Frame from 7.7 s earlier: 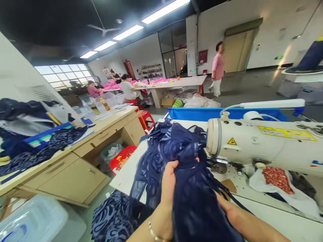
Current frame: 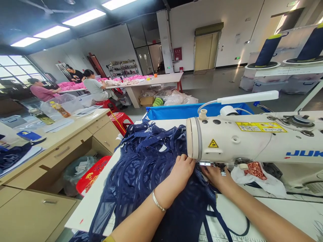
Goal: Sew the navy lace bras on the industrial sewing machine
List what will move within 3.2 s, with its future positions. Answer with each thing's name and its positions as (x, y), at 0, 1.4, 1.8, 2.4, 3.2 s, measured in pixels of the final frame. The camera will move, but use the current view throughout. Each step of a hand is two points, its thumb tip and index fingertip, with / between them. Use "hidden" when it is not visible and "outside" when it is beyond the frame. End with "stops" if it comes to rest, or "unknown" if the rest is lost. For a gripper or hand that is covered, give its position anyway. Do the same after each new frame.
left hand: (191, 165)/(193, 164) (189, 169)/(195, 171) (195, 170)/(195, 168) (197, 171)/(194, 170) (194, 170)/(196, 169)
right hand: (205, 165)/(199, 162) (241, 150)/(233, 140) (208, 165)/(206, 165) (198, 169)/(200, 172) (211, 166)/(204, 164)

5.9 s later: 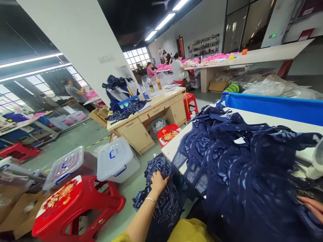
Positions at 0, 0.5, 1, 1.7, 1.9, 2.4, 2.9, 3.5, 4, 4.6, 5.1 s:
navy lace bra: (159, 173) hidden hidden (267, 199) (260, 199) (255, 192) (257, 198) (258, 207) (256, 209) (249, 200) (259, 207)

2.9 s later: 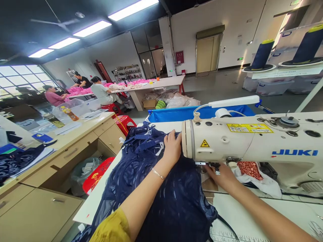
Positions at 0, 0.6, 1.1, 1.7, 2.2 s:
navy lace bra: (181, 198) (182, 206) (182, 209) (181, 203) (184, 205)
left hand: (178, 143)/(181, 135) (185, 177)/(199, 174) (189, 179)/(200, 175) (174, 167)/(179, 165) (186, 161)/(191, 153)
right hand: (206, 164)/(203, 162) (205, 161)/(199, 158) (199, 167)/(197, 167) (201, 168)/(199, 164) (203, 168)/(198, 164)

